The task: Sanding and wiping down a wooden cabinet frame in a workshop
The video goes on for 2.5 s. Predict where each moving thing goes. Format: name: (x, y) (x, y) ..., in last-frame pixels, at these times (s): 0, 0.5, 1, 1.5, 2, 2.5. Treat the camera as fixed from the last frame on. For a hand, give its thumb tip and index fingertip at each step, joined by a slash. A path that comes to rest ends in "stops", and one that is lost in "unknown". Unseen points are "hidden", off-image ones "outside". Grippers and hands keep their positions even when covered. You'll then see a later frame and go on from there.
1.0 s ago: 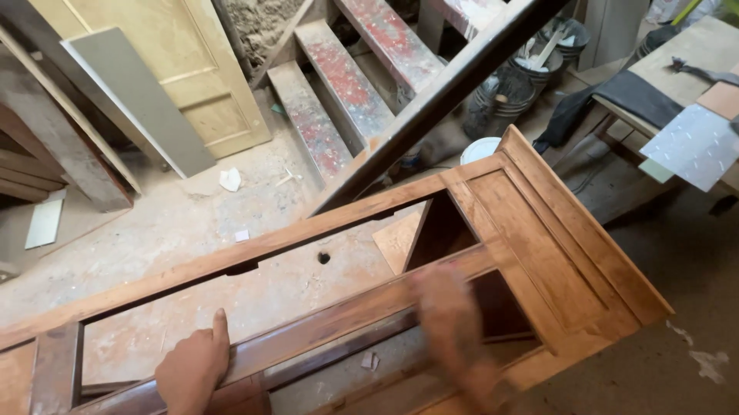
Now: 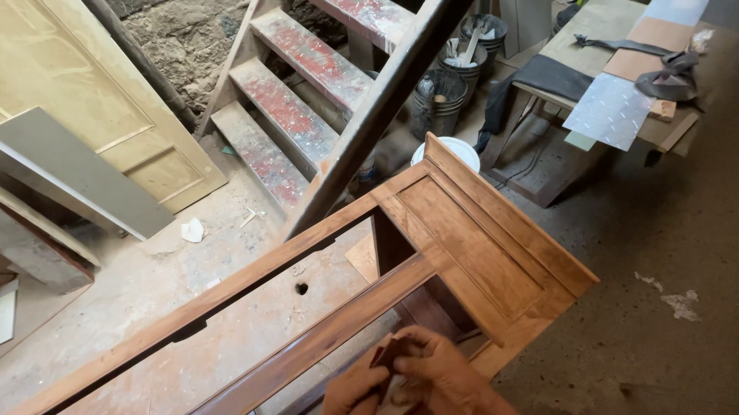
folded piece of sandpaper: (390, 360) (355, 328) (400, 295) (424, 279) stops
left hand: (384, 389)/(393, 377) (341, 357)/(357, 352) (385, 326)/(405, 311) (413, 310)/(423, 303) (412, 302)/(420, 298) (421, 295)/(428, 294)
right hand: (395, 364)/(398, 342) (486, 212)/(506, 220) (491, 215)/(501, 226) (494, 214)/(500, 225) (496, 214)/(506, 226) (494, 214)/(505, 229)

